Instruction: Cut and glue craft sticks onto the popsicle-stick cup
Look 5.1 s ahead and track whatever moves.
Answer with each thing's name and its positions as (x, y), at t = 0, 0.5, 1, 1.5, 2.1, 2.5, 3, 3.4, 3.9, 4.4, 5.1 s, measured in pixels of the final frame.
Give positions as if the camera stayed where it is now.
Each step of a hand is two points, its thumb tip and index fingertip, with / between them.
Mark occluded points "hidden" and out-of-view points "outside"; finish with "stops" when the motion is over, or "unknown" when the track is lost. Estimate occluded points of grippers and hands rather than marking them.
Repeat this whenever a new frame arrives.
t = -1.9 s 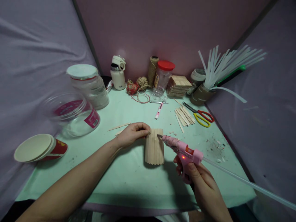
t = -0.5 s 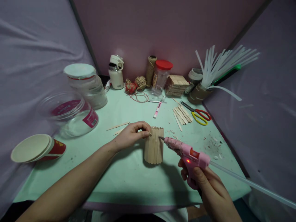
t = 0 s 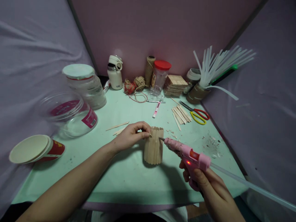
pink hot glue gun: (189, 157) (195, 155) (205, 146) (207, 149) stops
popsicle-stick cup: (154, 146) (154, 146) (154, 141) (156, 144) (156, 141) (157, 142) (157, 143) (157, 143) (158, 143) (158, 142) (155, 126)
left hand: (150, 134)/(149, 136) (151, 134)/(149, 136) (149, 130)/(147, 132) (155, 130)/(154, 132) (153, 128)/(152, 130) (155, 128)/(152, 131) (157, 134)/(149, 131) (159, 132)/(149, 130) (159, 132)/(148, 129) (160, 132)/(151, 126) (153, 132)/(149, 126)
right hand: (193, 170)/(184, 169) (198, 167)/(189, 162) (206, 150)/(210, 144) (162, 132)/(161, 135) (167, 127)/(167, 131) (164, 128)/(164, 133) (164, 129)/(163, 132) (165, 130)/(164, 133) (168, 128)/(167, 128) (165, 131)/(160, 126) (161, 130)/(155, 128)

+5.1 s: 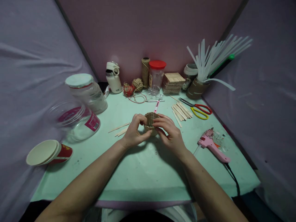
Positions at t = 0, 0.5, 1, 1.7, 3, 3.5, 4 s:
popsicle-stick cup: (151, 124) (152, 125) (152, 125) (152, 125) (151, 118) stops
small craft stick piece: hidden hidden hidden hidden (169, 127) (167, 127) (158, 136)
left hand: (151, 131)/(146, 125) (152, 133)/(151, 124) (152, 131)/(153, 125) (152, 134)/(152, 122) (147, 128)/(139, 113) (160, 141)/(162, 142) (159, 136)/(159, 139)
right hand: (158, 127)/(152, 127) (160, 131)/(154, 127) (157, 131)/(154, 127) (159, 132)/(158, 121) (173, 125)/(171, 126) (168, 129)/(168, 131) (160, 135)/(159, 136)

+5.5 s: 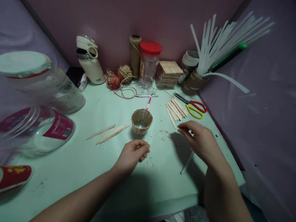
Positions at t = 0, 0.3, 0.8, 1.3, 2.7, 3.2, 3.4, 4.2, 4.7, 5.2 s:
small craft stick piece: hidden hidden hidden (167, 133) (153, 145) stops
right hand: (180, 129)/(178, 129) (179, 128)/(176, 130) (175, 136)/(173, 137) (171, 136)/(169, 138) (156, 146)/(154, 143) (153, 146)/(153, 145) stops

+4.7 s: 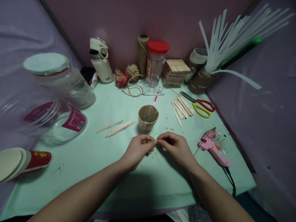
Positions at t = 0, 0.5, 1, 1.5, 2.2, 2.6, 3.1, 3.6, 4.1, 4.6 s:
right hand: (159, 140)/(157, 141) (158, 140)/(157, 141) (158, 140)/(157, 141) (157, 142)/(156, 143) (158, 139)/(158, 142) (163, 132)/(159, 136) (159, 138)/(159, 141) stops

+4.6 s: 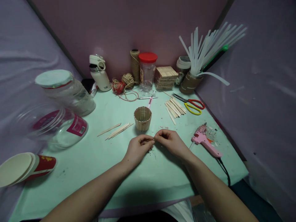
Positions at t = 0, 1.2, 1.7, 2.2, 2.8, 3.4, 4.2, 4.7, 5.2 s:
pink hot glue gun: (203, 141) (203, 141) (203, 139) (204, 138) (182, 151) stops
right hand: (154, 136)/(155, 140) (167, 133)/(166, 134) (201, 141)/(206, 137) (202, 145)/(193, 142) (184, 155)/(172, 159) (182, 156)/(173, 162) (183, 156)/(173, 163) (183, 156)/(174, 164) (183, 156)/(175, 165)

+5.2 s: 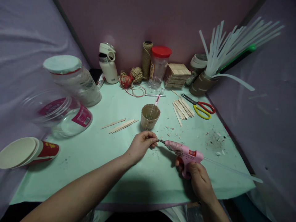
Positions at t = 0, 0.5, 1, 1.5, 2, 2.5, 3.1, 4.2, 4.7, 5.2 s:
pink hot glue gun: (187, 155) (187, 155) (187, 155) (187, 155) (187, 155) (190, 157) (221, 144) stops
right hand: (189, 161)/(178, 168) (189, 161)/(177, 166) (189, 161)/(180, 170) (189, 160)/(178, 167) (189, 161)/(177, 167) (193, 165)/(184, 172) (219, 145)/(226, 141) (159, 136)/(157, 138) stops

